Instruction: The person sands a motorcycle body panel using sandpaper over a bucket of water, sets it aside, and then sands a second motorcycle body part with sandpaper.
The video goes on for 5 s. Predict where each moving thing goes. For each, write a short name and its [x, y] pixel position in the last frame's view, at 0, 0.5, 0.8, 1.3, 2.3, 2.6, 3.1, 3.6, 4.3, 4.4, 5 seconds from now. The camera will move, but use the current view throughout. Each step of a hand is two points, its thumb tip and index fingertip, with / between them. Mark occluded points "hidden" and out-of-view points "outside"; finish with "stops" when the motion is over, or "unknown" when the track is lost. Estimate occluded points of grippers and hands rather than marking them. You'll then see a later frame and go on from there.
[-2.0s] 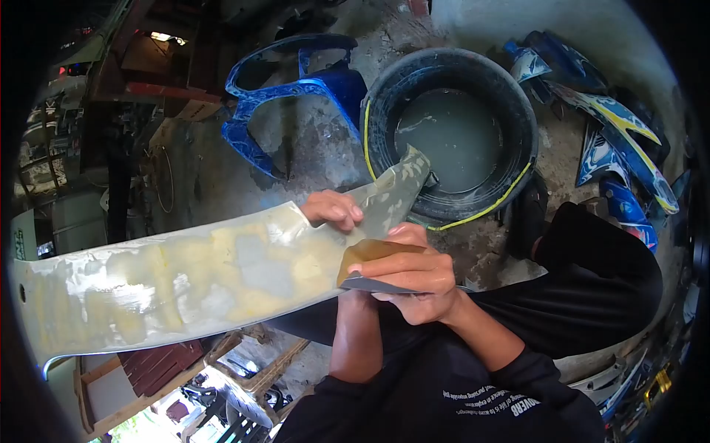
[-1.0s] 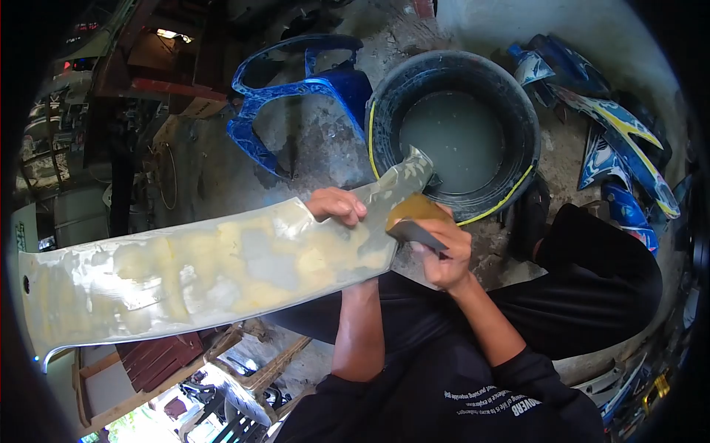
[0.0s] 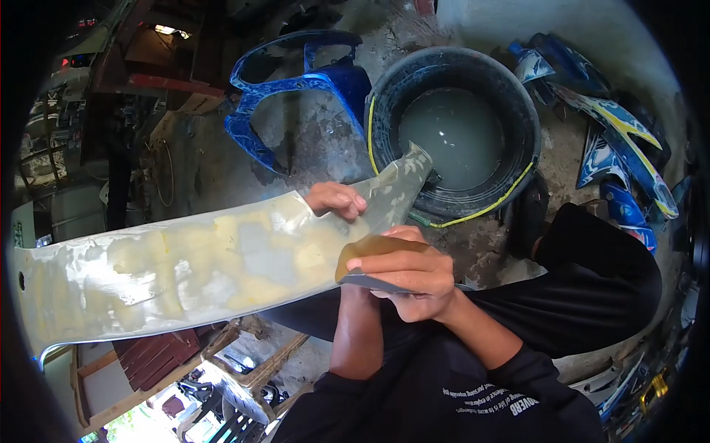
long gray and yellow motorcycle body panel: [226, 266] [224, 261] [226, 262] [229, 261] [233, 261] stops
folded brown and gray sandpaper: [372, 264] [376, 247] [374, 223] [366, 213] [370, 189] [394, 200] [377, 219] [363, 222] [401, 201] [400, 204] [360, 245]
left hand: [327, 232]/[340, 200] [324, 230]/[341, 195] [343, 216]/[341, 177] [353, 195]/[317, 148] [362, 190]/[319, 148] [347, 195]/[314, 154] [351, 204]/[321, 153] [343, 190]/[320, 153] [363, 197]/[324, 152] [360, 200]/[322, 153] [351, 205]/[324, 155]
right hand: [377, 280]/[368, 268] [380, 269]/[371, 255] [374, 254]/[365, 235] [368, 251]/[355, 232] [372, 225]/[358, 201] [391, 238]/[378, 210] [381, 254]/[363, 228] [374, 259]/[355, 230] [398, 239]/[382, 215] [398, 234]/[383, 209] [374, 270]/[351, 248]

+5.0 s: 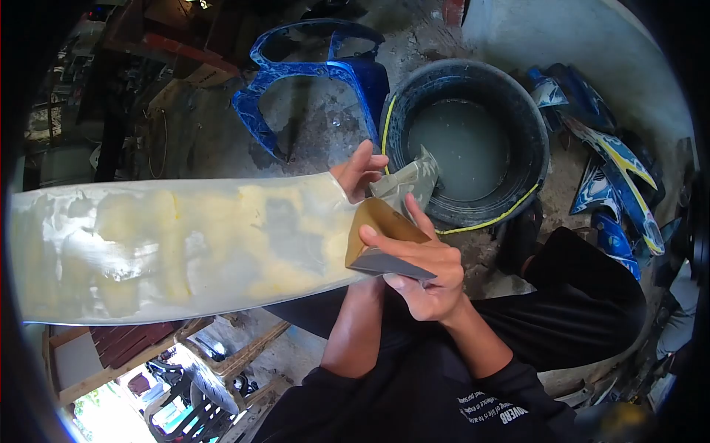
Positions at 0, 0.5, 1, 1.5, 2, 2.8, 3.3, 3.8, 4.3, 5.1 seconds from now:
long gray and yellow motorcycle body panel: [245, 245] [244, 244] [238, 245] [240, 244] [237, 242] [236, 246] stops
folded brown and gray sandpaper: [382, 240] [391, 232] [398, 228] [406, 218] [420, 201] [426, 195] [432, 188] [434, 190] [418, 217] [413, 232]
left hand: [380, 198]/[355, 143] [386, 195]/[357, 143] [391, 199]/[350, 147] [394, 199]/[353, 148] [382, 202]/[353, 152] [370, 198]/[345, 148] [362, 196]/[342, 148] [369, 201]/[333, 155] [368, 215]/[336, 162] [372, 224]/[352, 170]
right hand: [392, 267]/[374, 242] [396, 264]/[382, 234] [404, 254]/[393, 228] [409, 240]/[399, 223] [415, 230]/[407, 218] [420, 223]/[412, 211] [423, 217]/[414, 205] [422, 214]/[417, 203] [413, 239]/[409, 217] [406, 250]/[406, 223]

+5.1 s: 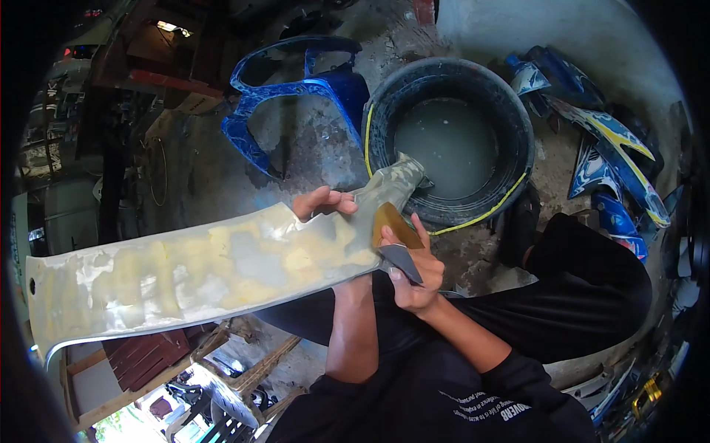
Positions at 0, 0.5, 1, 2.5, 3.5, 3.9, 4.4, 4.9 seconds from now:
folded brown and gray sandpaper: [395, 238] [406, 216] [418, 201] [413, 206] [395, 221] [404, 205] [409, 200] [388, 218]
left hand: [343, 237]/[324, 187] [307, 235]/[321, 199] [303, 235]/[319, 202] [311, 233]/[322, 205] [322, 231]/[326, 205] [346, 231]/[344, 206] [356, 229]/[348, 206] [347, 226]/[344, 204]
right hand: [391, 257]/[387, 230] [396, 241]/[394, 218] [404, 222]/[405, 202] [402, 227]/[399, 213] [399, 240]/[386, 219] [405, 226]/[398, 207] [399, 229]/[400, 199] [385, 254]/[378, 222]

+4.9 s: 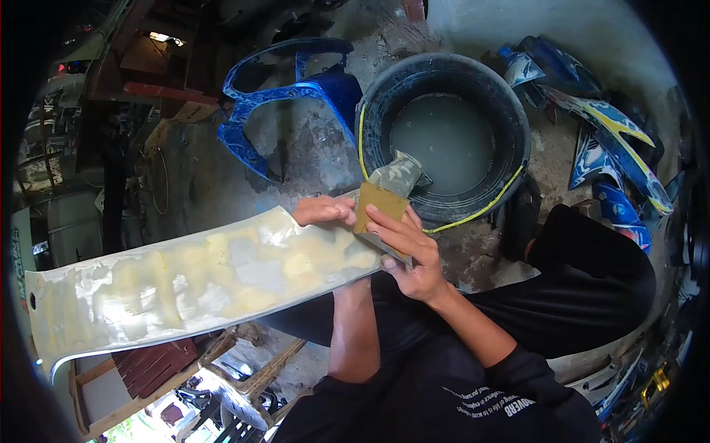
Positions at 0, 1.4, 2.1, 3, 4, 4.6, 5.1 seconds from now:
folded brown and gray sandpaper: [380, 219] [439, 177] [405, 202] [411, 207] [413, 211] [410, 222] [408, 232]
left hand: [336, 230]/[333, 208] [352, 234]/[342, 211] [342, 236]/[339, 213] [341, 234]/[343, 217] [342, 240]/[349, 220] [343, 234]/[349, 212] [340, 234]/[349, 216]
right hand: [379, 255]/[371, 223] [451, 190]/[446, 168] [401, 229]/[396, 203] [410, 222]/[408, 212] [406, 237]/[400, 224] [405, 244]/[400, 236] [408, 248]/[401, 238]

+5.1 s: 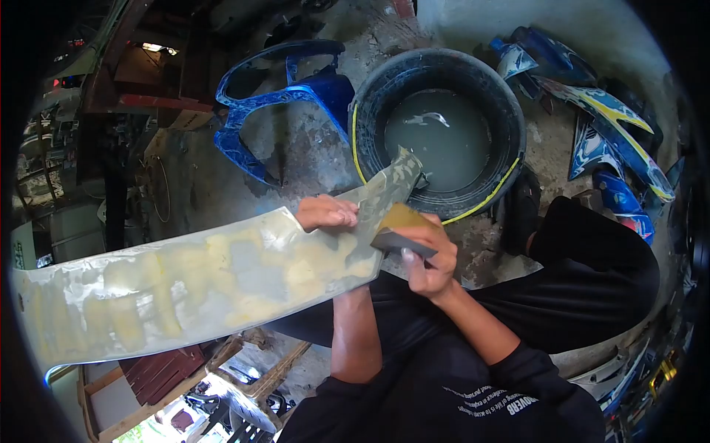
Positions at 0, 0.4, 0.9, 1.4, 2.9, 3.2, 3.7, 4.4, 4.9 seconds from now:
folded brown and gray sandpaper: [402, 230] [410, 221] [391, 265] [405, 247] [379, 260] [366, 270] [384, 242] [342, 263] [368, 255]
left hand: [329, 236]/[339, 217] [334, 233]/[339, 216] [329, 238]/[340, 222] [331, 240]/[335, 218] [329, 253]/[340, 209] [326, 255]/[343, 211] [310, 246]/[333, 202] [290, 252]/[302, 200] [289, 261]/[304, 206]
right hand: [403, 247]/[395, 237] [407, 242]/[398, 234] [393, 278]/[382, 268] [395, 273]/[384, 263] [374, 293]/[355, 275] [367, 298]/[347, 279] [376, 270]/[360, 253] [348, 297]/[321, 282] [367, 280]/[347, 261]

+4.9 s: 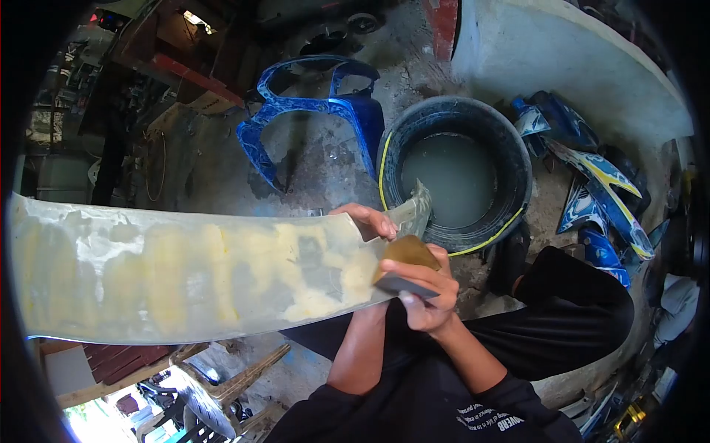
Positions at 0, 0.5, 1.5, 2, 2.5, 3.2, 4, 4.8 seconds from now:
long gray and yellow motorcycle body panel: [267, 276] [266, 278] [277, 376] [301, 373] [302, 373] [301, 369] [286, 373] [283, 372]
folded brown and gray sandpaper: [405, 267] [433, 236] [458, 221] [453, 228] [453, 225] [452, 231] [484, 206] [483, 208]
left hand: [344, 259]/[364, 211] [344, 243]/[370, 226] [327, 357]/[334, 352] [354, 357]/[351, 350] [363, 359]/[351, 354] [360, 352]/[351, 349] [332, 374]/[334, 362] [328, 372]/[331, 363]
right hand: [397, 290]/[387, 270] [422, 259]/[418, 247] [441, 235]/[443, 218] [444, 243]/[442, 229] [445, 243]/[445, 230] [446, 249]/[443, 237] [473, 216]/[471, 205] [467, 227]/[465, 213]

